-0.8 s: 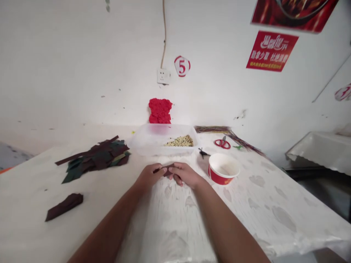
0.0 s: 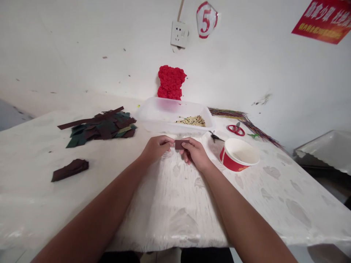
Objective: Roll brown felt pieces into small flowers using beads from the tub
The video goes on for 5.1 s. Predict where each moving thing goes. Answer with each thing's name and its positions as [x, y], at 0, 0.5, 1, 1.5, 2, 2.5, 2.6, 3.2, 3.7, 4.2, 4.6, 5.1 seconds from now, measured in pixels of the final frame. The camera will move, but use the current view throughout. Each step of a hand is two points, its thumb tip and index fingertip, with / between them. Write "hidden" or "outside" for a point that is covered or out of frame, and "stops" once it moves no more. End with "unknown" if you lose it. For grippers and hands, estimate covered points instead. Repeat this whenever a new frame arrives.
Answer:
left hand: [172, 144]/[174, 143] [171, 142]/[172, 141] [172, 141]/[174, 139] [172, 137]/[171, 139] [172, 137]/[173, 137] [172, 136]/[172, 136] [172, 136]/[171, 137] [172, 136]/[171, 137] [174, 137]/[174, 136] stops

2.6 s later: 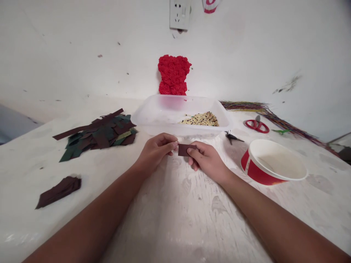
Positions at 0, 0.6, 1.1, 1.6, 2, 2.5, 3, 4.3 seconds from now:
left hand: [177, 143]/[177, 143] [177, 143]/[176, 143] [180, 143]/[180, 142] [179, 145]/[181, 143] [181, 146]/[181, 142] [179, 144]/[181, 145] [179, 145]/[181, 146] [182, 147]/[180, 151]

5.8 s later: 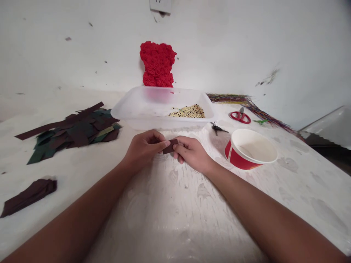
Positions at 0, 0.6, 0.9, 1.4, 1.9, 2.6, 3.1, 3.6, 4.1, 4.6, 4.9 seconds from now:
small brown felt piece: [169, 146] [171, 145] [171, 144] [170, 147] [166, 150] [165, 151] [163, 154] [168, 146] [169, 145] stops
left hand: [169, 142]/[163, 145] [168, 143]/[171, 144] [167, 143]/[172, 143] [170, 146]/[168, 145] [169, 141]/[165, 148] [170, 141]/[164, 149] [173, 148]/[161, 151] [169, 146]/[166, 147] [169, 142]/[162, 142] [169, 141]/[171, 140] [171, 143]/[165, 140]
right hand: [175, 147]/[171, 150] [175, 144]/[172, 149] [176, 144]/[174, 149] [174, 146]/[176, 153] [174, 151]/[174, 156] [174, 153]/[173, 158] [172, 154]/[172, 160] [173, 147]/[175, 152] [173, 149]/[176, 152] [175, 140]/[178, 150] [173, 143]/[176, 154]

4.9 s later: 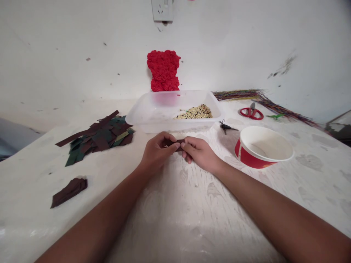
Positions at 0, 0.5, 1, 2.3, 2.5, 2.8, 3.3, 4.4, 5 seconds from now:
small brown felt piece: [179, 144] [178, 148] [180, 142] [181, 137] [181, 137] [182, 137] [182, 139] [179, 147] [179, 148]
left hand: [179, 144]/[174, 142] [180, 147]/[178, 145] [177, 143]/[174, 143] [181, 146]/[180, 146] [180, 147]/[180, 143] [181, 147]/[183, 143] [178, 146]/[178, 143] [174, 147]/[177, 150] [174, 148]/[177, 151]
right hand: [181, 144]/[185, 154] [182, 146]/[185, 156] [183, 142]/[184, 152] [184, 144]/[182, 144] [184, 144]/[182, 144] [185, 144]/[184, 144] [184, 146]/[182, 145] [181, 151]/[177, 151] [179, 148]/[176, 152]

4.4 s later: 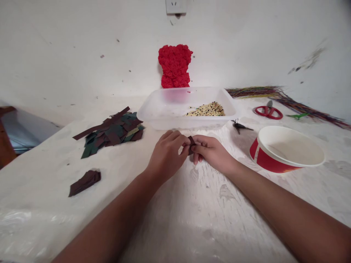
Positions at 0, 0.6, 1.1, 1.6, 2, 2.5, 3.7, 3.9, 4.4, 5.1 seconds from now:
left hand: [185, 145]/[188, 148] [185, 145]/[188, 149] [185, 144]/[188, 146] [186, 144]/[188, 147] [187, 143]/[188, 147] [185, 141]/[185, 143] [184, 140]/[185, 142] stops
right hand: [193, 149]/[188, 149] [191, 146]/[187, 150] [191, 146]/[185, 148] [192, 145]/[188, 150] [192, 143]/[189, 149] [191, 145]/[185, 149] [191, 144]/[183, 146] stops

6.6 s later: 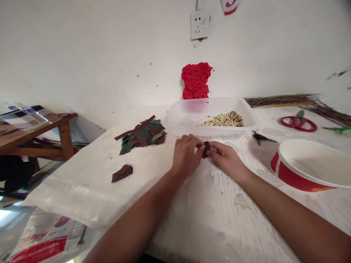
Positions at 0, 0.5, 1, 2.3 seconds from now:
left hand: [201, 146]/[203, 147] [200, 145]/[202, 146] [198, 144]/[200, 145] [203, 150]/[209, 152]
right hand: [208, 152]/[203, 152] [208, 152]/[200, 147] [207, 151]/[203, 151] [210, 145]/[208, 150]

